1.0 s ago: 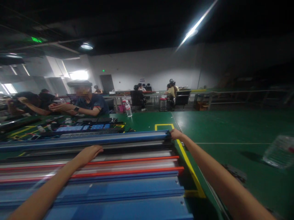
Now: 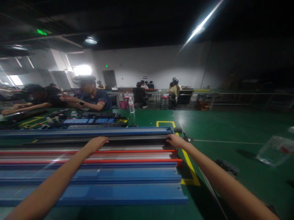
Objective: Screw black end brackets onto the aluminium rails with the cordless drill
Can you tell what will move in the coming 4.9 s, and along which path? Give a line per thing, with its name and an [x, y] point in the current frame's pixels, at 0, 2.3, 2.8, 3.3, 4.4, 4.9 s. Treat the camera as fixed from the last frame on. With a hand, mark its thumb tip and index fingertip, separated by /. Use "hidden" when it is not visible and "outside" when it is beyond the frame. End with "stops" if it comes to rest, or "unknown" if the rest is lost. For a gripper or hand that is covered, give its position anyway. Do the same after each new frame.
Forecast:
black rail with silver channel: [80, 146] [37, 155] [13, 187] outside outside [101, 215]
right hand: [166, 143]/[166, 140] [178, 152]/[179, 148] [201, 185]/[191, 180] outside outside [193, 190]/[191, 187]

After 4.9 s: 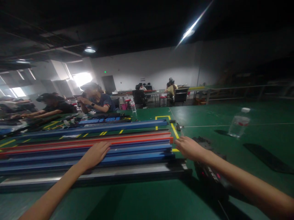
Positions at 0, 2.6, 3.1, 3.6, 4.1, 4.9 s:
blue aluminium rail: [85, 128] [112, 122] [109, 123] stops
black rail with silver channel: [85, 133] [112, 126] [108, 128] [108, 128] [108, 129] [105, 128]
red aluminium rail: [83, 144] [83, 144] [83, 144] [83, 144] [83, 144] [104, 140]
right hand: [177, 147]/[176, 146] [162, 127]/[162, 125] [160, 125]/[159, 122] [160, 125]/[160, 122] [160, 125]/[160, 122] [165, 136]/[166, 137]

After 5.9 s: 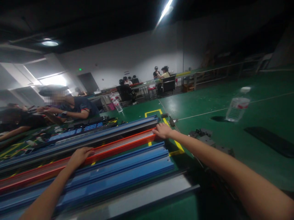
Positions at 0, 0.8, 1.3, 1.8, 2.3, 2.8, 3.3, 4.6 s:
red aluminium rail: [78, 159] [79, 156] [81, 151] [80, 151] [67, 156] [67, 156] [67, 156] [69, 154]
blue aluminium rail: [83, 175] [83, 175] [83, 175] [83, 175] [70, 181] [70, 178] [70, 171] [70, 165]
left hand: [94, 151]/[94, 150] [94, 144]/[92, 138] [97, 141]/[93, 137] [99, 139]/[88, 135] [99, 166]/[102, 160] [102, 161]/[103, 160] [106, 153]/[106, 147] [111, 144]/[115, 140]
right hand: [154, 133]/[156, 129] [151, 127]/[153, 121] [151, 125]/[151, 120] [151, 125]/[152, 122] [153, 143]/[155, 141] [158, 144]/[160, 142] [158, 139]/[158, 136] [155, 129]/[154, 124]

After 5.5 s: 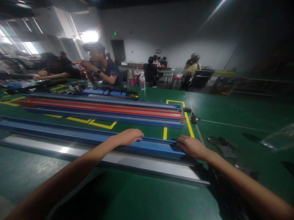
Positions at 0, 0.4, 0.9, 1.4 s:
blue aluminium rail: [80, 134] [80, 131] [82, 125] [88, 122]
left hand: [142, 139]/[141, 140] [146, 134]/[144, 135] [150, 129]/[153, 125] [151, 127]/[153, 120]
right hand: [177, 144]/[178, 145] [180, 138]/[181, 139] [181, 132]/[182, 132] [181, 131]/[183, 129]

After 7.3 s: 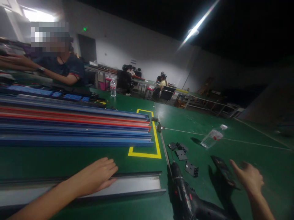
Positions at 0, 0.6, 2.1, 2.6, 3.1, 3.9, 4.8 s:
black rail with silver channel: [55, 189] outside [41, 187] [28, 192] [49, 184] [88, 175] outside
left hand: [113, 178]/[113, 177] [113, 183]/[111, 175] [108, 190]/[110, 165] [108, 192]/[109, 169] [106, 192]/[111, 166] [101, 189]/[107, 166] [107, 195]/[110, 168]
right hand: [230, 157]/[235, 161] [124, 208]/[130, 167] unknown

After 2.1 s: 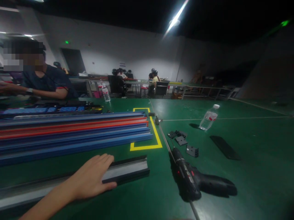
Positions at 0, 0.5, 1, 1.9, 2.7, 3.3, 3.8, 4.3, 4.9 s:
black rail with silver channel: [51, 189] [38, 194] [57, 186] [95, 175] outside outside [16, 195] [45, 188] [47, 188]
black end bracket: [181, 141] [181, 141] [181, 141] [181, 140] hidden hidden [150, 154] [150, 154] [153, 152]

